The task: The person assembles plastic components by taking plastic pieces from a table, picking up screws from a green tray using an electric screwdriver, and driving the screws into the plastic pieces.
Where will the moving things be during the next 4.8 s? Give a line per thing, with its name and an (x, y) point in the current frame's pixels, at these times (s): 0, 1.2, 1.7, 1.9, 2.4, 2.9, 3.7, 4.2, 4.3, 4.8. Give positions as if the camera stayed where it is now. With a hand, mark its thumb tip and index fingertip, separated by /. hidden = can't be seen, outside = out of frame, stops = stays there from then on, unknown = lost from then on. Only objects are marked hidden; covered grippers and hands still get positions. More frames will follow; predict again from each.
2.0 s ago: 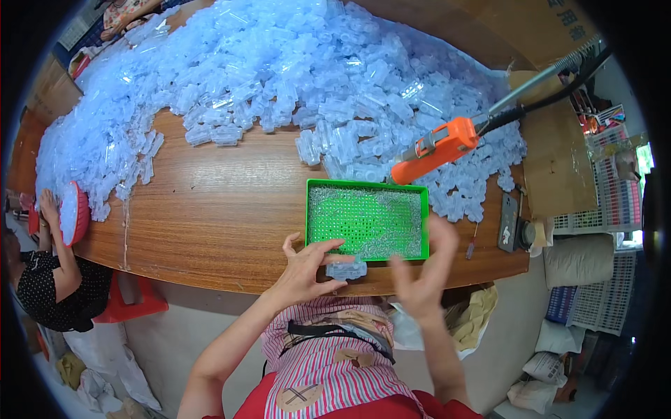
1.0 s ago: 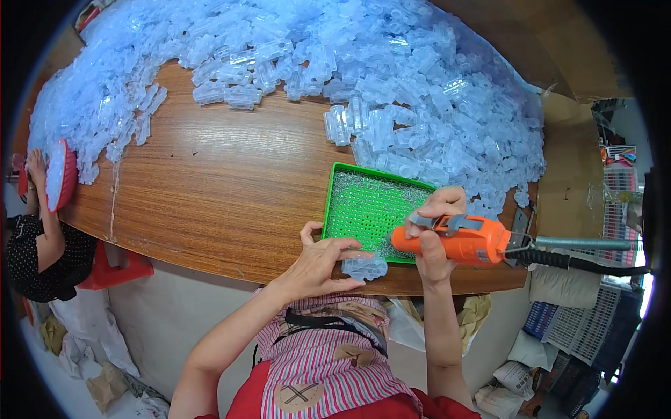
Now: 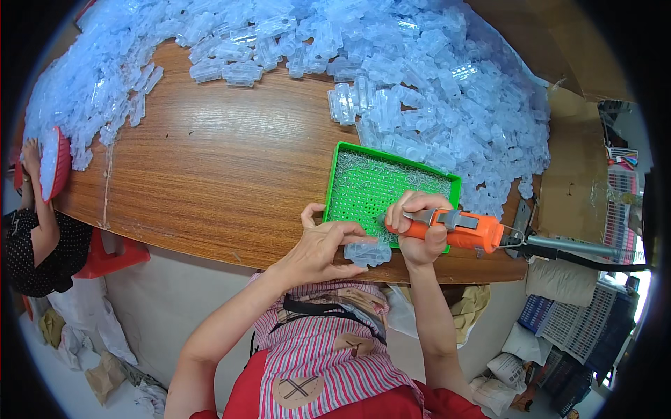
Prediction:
orange electric screwdriver: (447, 227) (445, 320) (476, 290) (506, 263) (491, 264) (458, 243) (452, 231) (480, 270) (489, 292) (467, 315)
clear bluish plastic piece: (367, 252) (366, 253) (363, 252) (291, 189) (242, 167) stops
clear bluish plastic piece: (342, 104) (342, 104) (342, 104) (342, 104) (343, 101) (329, 124) (305, 168) (353, 263) (365, 262) (366, 253)
left hand: (360, 271)/(357, 231) (363, 270)/(360, 231) (360, 272)/(362, 227) (292, 207)/(285, 168) (356, 114)/(327, 84) (308, 162)/(295, 147) (285, 169)/(314, 150) (343, 278)/(365, 245) (356, 277)/(378, 244) (364, 267)/(371, 209)
right hand: (440, 234)/(409, 203) (411, 348)/(402, 277) (486, 325)/(444, 262) (524, 280)/(488, 235) (491, 273)/(463, 233) (445, 251)/(419, 210) (443, 236)/(415, 204) (487, 290)/(452, 236) (494, 329)/(469, 262) (447, 344)/(441, 290)

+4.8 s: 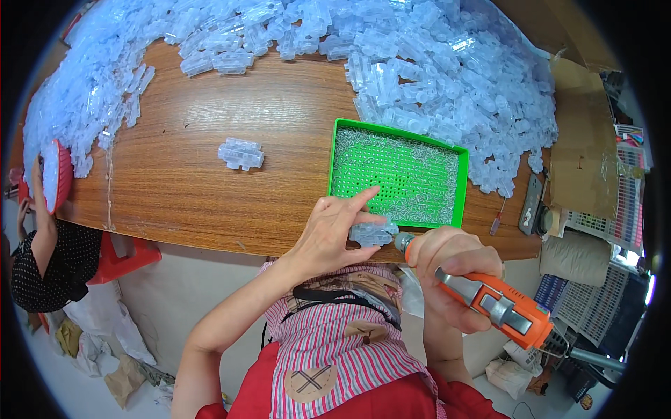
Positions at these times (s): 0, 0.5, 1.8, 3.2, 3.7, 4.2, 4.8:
orange electric screwdriver: (482, 294) (461, 298) (512, 237) (466, 194) (467, 195) (479, 208) (487, 302)
clear bluish plastic piece: (373, 233) (372, 233) (282, 168) (287, 208) stops
clear bluish plastic piece: hidden hidden hidden (331, 245) (358, 241) (371, 247) (378, 229)
left hand: (373, 248)/(376, 186) (373, 246)/(372, 202) (287, 166)/(293, 135) (344, 261)/(342, 249) (374, 264)/(386, 238) (355, 260)/(373, 232) (370, 248)/(368, 200)
right hand: (461, 328)/(453, 268) (438, 341)/(421, 261) (513, 246)/(482, 205) (462, 198)/(430, 166) (462, 201)/(430, 170) (469, 212)/(446, 174) (440, 297)/(458, 270)

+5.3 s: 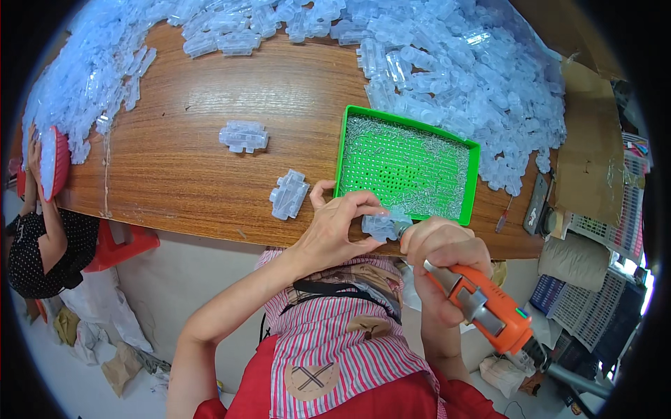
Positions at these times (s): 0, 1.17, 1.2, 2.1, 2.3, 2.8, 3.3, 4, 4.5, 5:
orange electric screwdriver: (473, 299) (525, 246) (525, 248) (525, 237) (522, 232) (487, 197) (486, 195) (487, 296) (459, 302) (535, 252)
clear bluish plastic piece: (385, 224) (252, 185) stops
clear bluish plastic piece: hidden hidden hidden (372, 168) (363, 181) (387, 243) (380, 225) (381, 225) (381, 224) (307, 157)
left hand: (374, 238)/(374, 200) (412, 124)/(409, 98) (418, 126)/(415, 100) (358, 186)/(377, 139) (353, 201)/(372, 162) (367, 251)/(398, 224) (374, 239)/(385, 183) (379, 241)/(376, 193) (379, 239)/(377, 194) (305, 175)/(304, 134)
right hand: (447, 339)/(434, 257) (528, 263)/(495, 211) (526, 265)/(494, 212) (524, 248)/(491, 201) (516, 242)/(489, 193) (482, 203)/(448, 163) (480, 201)/(448, 164) (472, 349)/(457, 263) (427, 348)/(422, 261) (551, 277)/(518, 218)

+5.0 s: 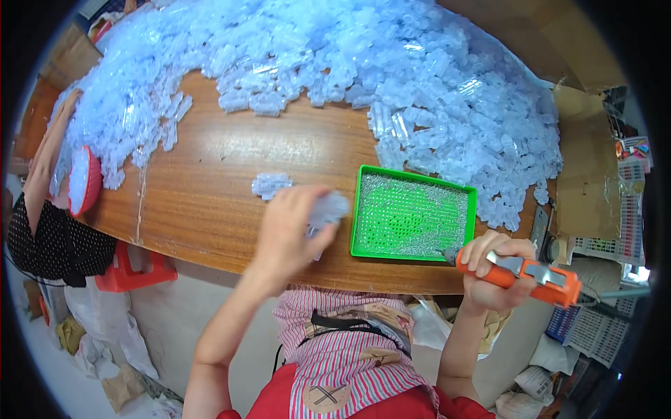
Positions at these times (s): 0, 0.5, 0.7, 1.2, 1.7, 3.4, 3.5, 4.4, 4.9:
orange electric screwdriver: (518, 274) (511, 274) (513, 272) (474, 226) (470, 222) (509, 310) (508, 310) (464, 317) (461, 307)
clear bluish plastic piece: (327, 208) (295, 199) stops
clear bluish plastic piece: hidden hidden hidden (366, 255) (380, 267) (407, 271) (408, 268) (390, 265) (393, 264)
left hand: (325, 224)/(325, 190) (384, 148)/(364, 149) (385, 143)/(367, 149) (360, 274)/(374, 256) (366, 277)/(380, 247) (389, 280)/(415, 244) (391, 279)/(415, 242) (387, 280)/(387, 243) (391, 280)/(393, 246)
right hand: (533, 293)/(502, 248) (514, 287)/(486, 245) (516, 284)/(484, 244) (468, 232)/(439, 203) (464, 227)/(435, 202) (519, 355)/(497, 291) (520, 356)/(497, 293) (446, 357)/(435, 290) (448, 345)/(433, 275)

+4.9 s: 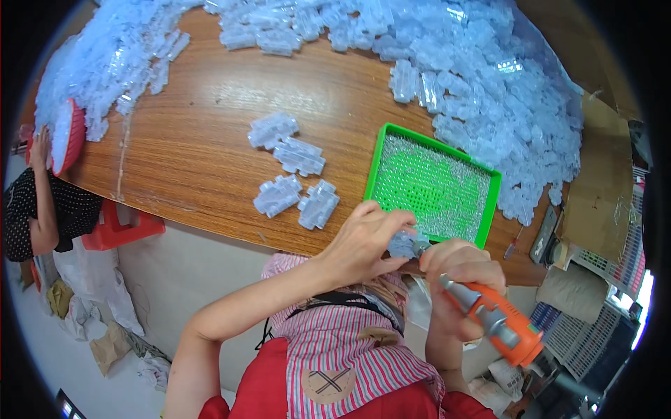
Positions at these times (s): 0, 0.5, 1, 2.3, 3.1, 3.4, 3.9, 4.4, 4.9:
orange electric screwdriver: (489, 314) (541, 277) (536, 280) (500, 216) (515, 322) (500, 318) (492, 318) (541, 283) (520, 186)
clear bluish plastic piece: (407, 243) (324, 158) (318, 149) stops
clear bluish plastic piece: (404, 81) (404, 81) (400, 89) (403, 241) (404, 242) (401, 242) (402, 242) (401, 239) (269, 103)
left hand: (399, 259)/(409, 223) (322, 173)/(334, 142) (379, 89)/(406, 79) (372, 251)/(401, 223) (376, 251)/(402, 211) (375, 253)/(402, 212) (376, 251)/(406, 217) (374, 250)/(394, 210) (239, 131)/(248, 106)
right hand: (469, 354)/(462, 271) (545, 291)/(521, 241) (536, 291)/(511, 242) (499, 223)/(466, 183) (500, 361)/(497, 295) (483, 366)/(473, 286) (469, 362)/(460, 283) (555, 309)/(526, 245) (456, 187)/(474, 163)

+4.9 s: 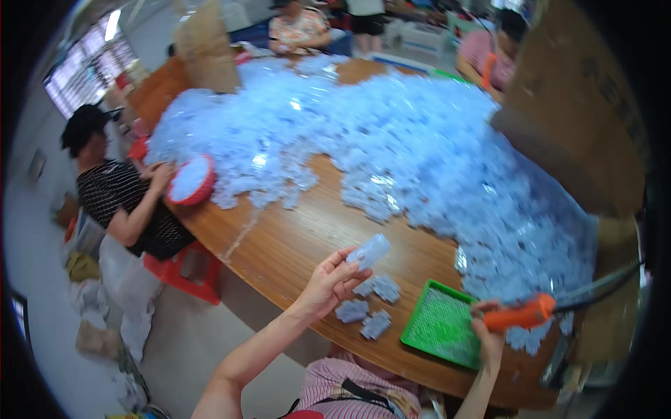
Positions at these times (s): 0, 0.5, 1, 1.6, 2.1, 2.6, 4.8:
orange electric screwdriver: (517, 315) (518, 315) (503, 323) (504, 310) (501, 310) (493, 319) (532, 251)
bunch of clear bluish plastic pieces: hidden hidden hidden hidden (446, 183) (417, 223) (410, 253)
left hand: (348, 263)/(353, 249) (230, 152)/(232, 154) (417, 233)/(413, 213) (431, 248)/(431, 203) (481, 189)/(480, 160) (464, 211)/(460, 191) (361, 285)/(367, 272)
right hand: (470, 321)/(485, 304) (462, 322)/(468, 317) (456, 334)/(464, 312) (477, 318)/(499, 287) (481, 327)/(499, 302) (477, 332)/(499, 306) unknown

